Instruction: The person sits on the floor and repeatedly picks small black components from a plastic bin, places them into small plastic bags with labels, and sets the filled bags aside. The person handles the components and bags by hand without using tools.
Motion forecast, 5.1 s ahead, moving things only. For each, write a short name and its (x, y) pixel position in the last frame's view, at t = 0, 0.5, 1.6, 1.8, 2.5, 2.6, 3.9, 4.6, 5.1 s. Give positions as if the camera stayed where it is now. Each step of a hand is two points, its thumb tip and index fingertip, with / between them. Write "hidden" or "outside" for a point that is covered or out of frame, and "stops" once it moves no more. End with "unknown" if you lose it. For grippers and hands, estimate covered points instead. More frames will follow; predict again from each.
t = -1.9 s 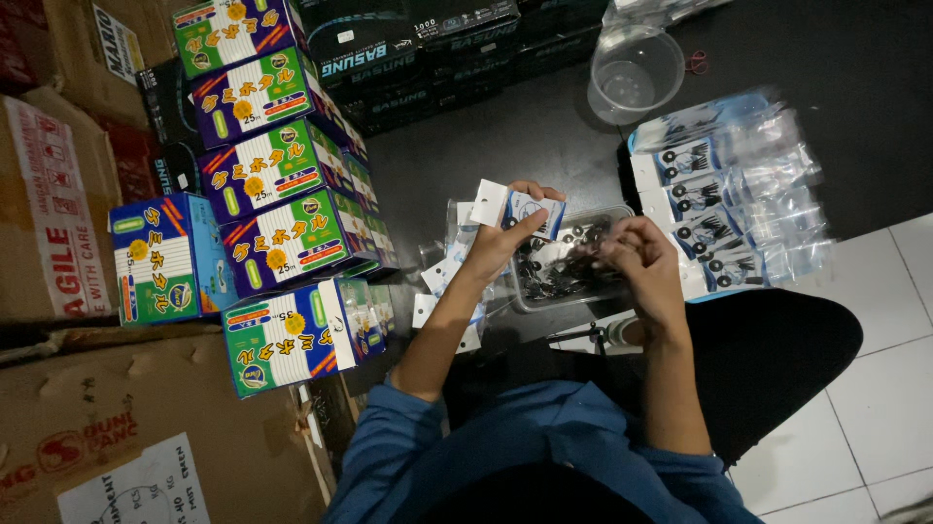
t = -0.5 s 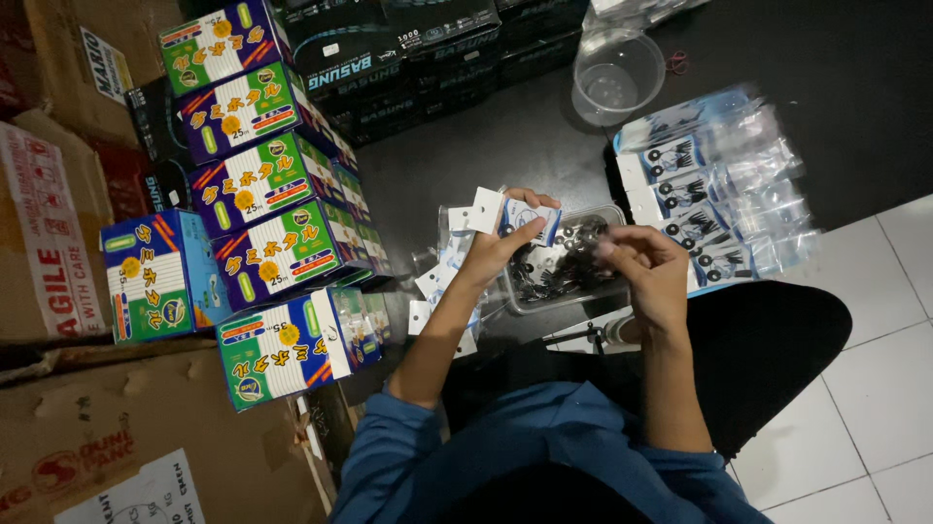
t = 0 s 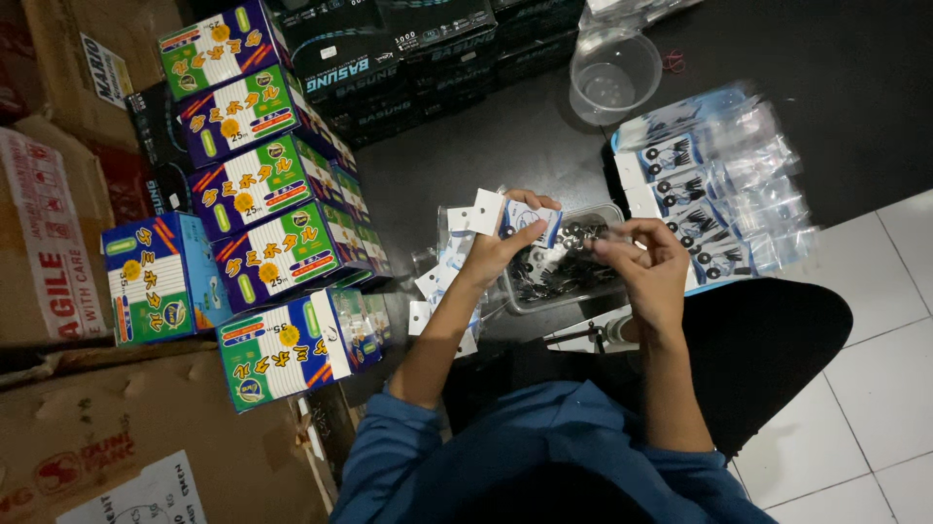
small clear bag with blue-white label: (522, 220) (532, 228) (545, 236) (546, 237) (551, 243) (555, 246) (767, 253) (753, 247) (719, 205)
left hand: (545, 223)/(536, 205) (560, 240)/(548, 214) (554, 231)/(556, 226) (555, 227)/(557, 220) (570, 238)/(571, 227) (581, 248)/(580, 234) (706, 263)/(711, 213) (725, 259)/(728, 216) (695, 221)/(694, 183)
right hand: (593, 243)/(613, 225) (584, 243)/(600, 238) (565, 247)/(582, 219) (561, 242)/(582, 220) (568, 258)/(584, 228) (577, 261)/(593, 235) (841, 268)/(862, 255) (826, 250)/(851, 236) (790, 189)/(822, 152)

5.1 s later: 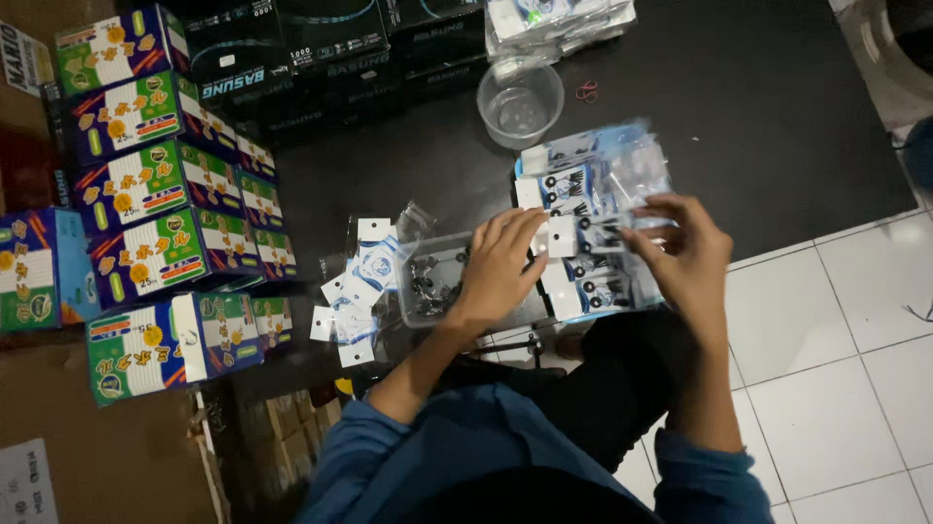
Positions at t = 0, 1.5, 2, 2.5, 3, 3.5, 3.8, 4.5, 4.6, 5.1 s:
small clear bag with blue-white label: (595, 236) (566, 223) stops
small clear bag with blue-white label: hidden hidden hidden hidden hidden (312, 334) (325, 351) (347, 340) (353, 337) (357, 319)
left hand: (546, 252)/(547, 216) (446, 304)/(447, 288) (366, 300)/(340, 265) (349, 311)/(331, 289) (349, 313)/(323, 296) (312, 329)/(319, 318) (307, 359)/(311, 348) (326, 346)/(330, 341) (327, 346)/(330, 340) (354, 313)/(361, 311)
right hand: (621, 231)/(650, 198) (490, 288)/(485, 282) (414, 316)/(411, 310) (412, 313)/(408, 311) (406, 308)/(405, 305) (399, 313)/(398, 302) (394, 324)/(386, 303) (417, 312)/(412, 313) (423, 319)/(415, 318) (415, 324)/(408, 310)

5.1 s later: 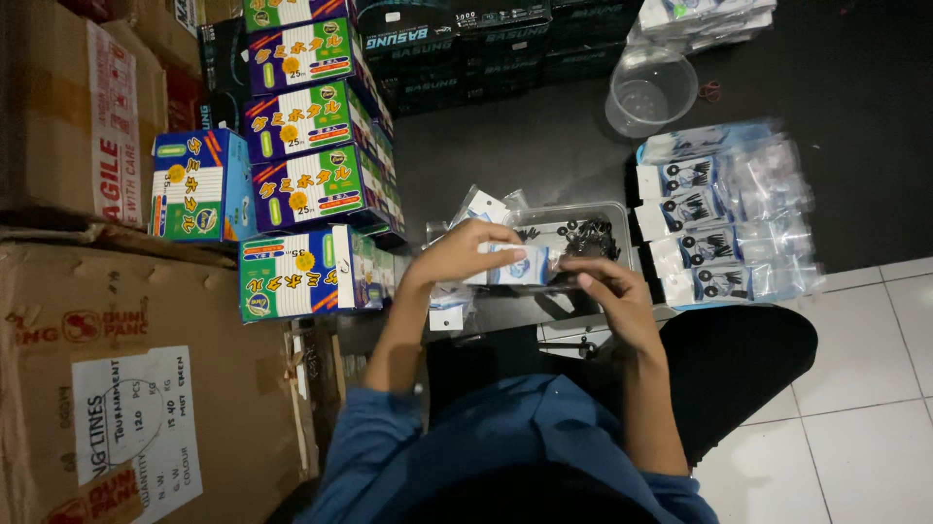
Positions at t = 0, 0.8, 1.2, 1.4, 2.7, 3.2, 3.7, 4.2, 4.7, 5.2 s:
small clear bag with blue-white label: (518, 265) (522, 242) (517, 241) (512, 235) (529, 200) (502, 176) (502, 178) (501, 177) (505, 191) (514, 198)
left hand: (523, 257)/(522, 258) (528, 234)/(531, 239) (527, 232)/(528, 237) (525, 228)/(526, 233) (551, 245)/(562, 203) (524, 196)/(526, 165) (524, 203)/(526, 166) (524, 206)/(522, 165) (526, 226)/(528, 179) (534, 231)/(540, 183)
right hand: (577, 275)/(565, 264) (571, 270)/(544, 256) (560, 277)/(534, 254) (557, 270)/(526, 249) (548, 266)/(542, 227) (559, 249)/(552, 236) (545, 242)/(542, 233) (567, 247)/(566, 241) (580, 246)/(589, 234) (552, 231)/(565, 221)

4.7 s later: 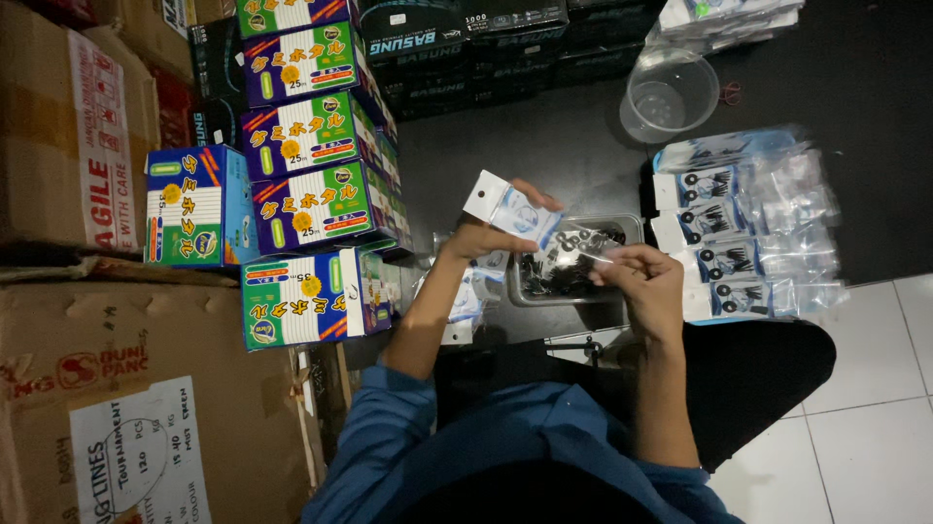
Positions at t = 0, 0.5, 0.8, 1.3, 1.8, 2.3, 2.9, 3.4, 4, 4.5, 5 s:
small clear bag with blue-white label: (518, 213) (528, 220) (534, 221) (535, 220) (533, 222) (542, 228) (532, 213) (519, 201) (518, 205) (518, 203) (532, 215)
left hand: (540, 249)/(542, 200) (550, 257)/(555, 206) (553, 261)/(562, 214) (554, 259)/(563, 207) (549, 224)/(560, 203) (553, 219)/(570, 217) (531, 190)/(556, 198) (534, 200)/(538, 187) (535, 207)/(538, 191) (533, 207)/(538, 192) (555, 219)/(562, 198)
right hand: (595, 267)/(604, 253) (567, 254)/(581, 243) (565, 251)/(576, 241) (561, 250)/(572, 238) (569, 248)/(593, 247) (553, 247)/(579, 237) (563, 243)/(565, 232) (550, 245)/(569, 250) (561, 242)/(566, 247) (599, 248)/(603, 240) (588, 238)/(605, 237)

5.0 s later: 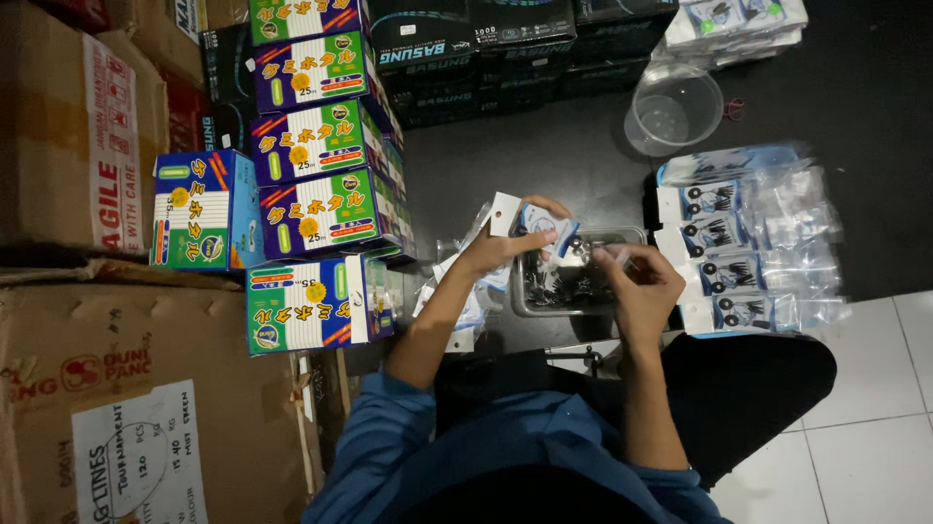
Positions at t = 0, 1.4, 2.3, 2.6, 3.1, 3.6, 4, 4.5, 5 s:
small clear bag with blue-white label: (536, 226) (549, 231) (547, 235) (553, 238) (574, 249) (697, 225) (722, 188) (713, 195) (713, 195)
left hand: (560, 230)/(567, 209) (573, 240)/(575, 213) (571, 239)/(579, 225) (578, 241)/(591, 232) (606, 252)/(606, 239) (691, 217)/(694, 194) (718, 199)/(721, 181) (720, 255)/(713, 218) (468, 286)/(464, 265)
right hand: (592, 249)/(609, 248) (585, 251)/(612, 245) (565, 248)/(585, 237) (575, 248)/(587, 244) (636, 271)/(640, 234) (777, 221)/(807, 185) (798, 190)/(833, 141) (766, 228)/(815, 187) (544, 306)/(542, 289)

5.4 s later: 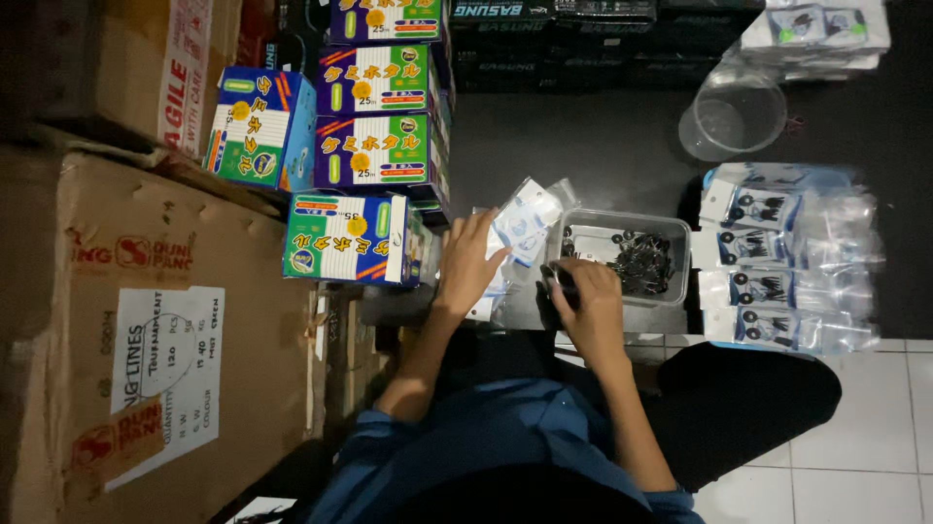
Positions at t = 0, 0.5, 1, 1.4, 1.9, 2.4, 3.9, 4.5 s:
small clear bag with blue-white label: hidden hidden (518, 272) (534, 280) (547, 286) (549, 288) (542, 261) (522, 249)
left hand: (507, 252)/(496, 210) (488, 238)/(494, 221) (501, 262)/(508, 257) (519, 267)/(526, 264) (529, 271)/(536, 266) (535, 275)/(543, 264) (583, 299)/(573, 250) (549, 267)/(542, 242)
right hand: (549, 284)/(557, 266) (550, 280)/(556, 265) (575, 276)/(598, 243) (596, 281)/(605, 277) (616, 294)/(603, 279) (610, 304)/(597, 285) (599, 303)/(601, 279) (595, 303)/(591, 291)

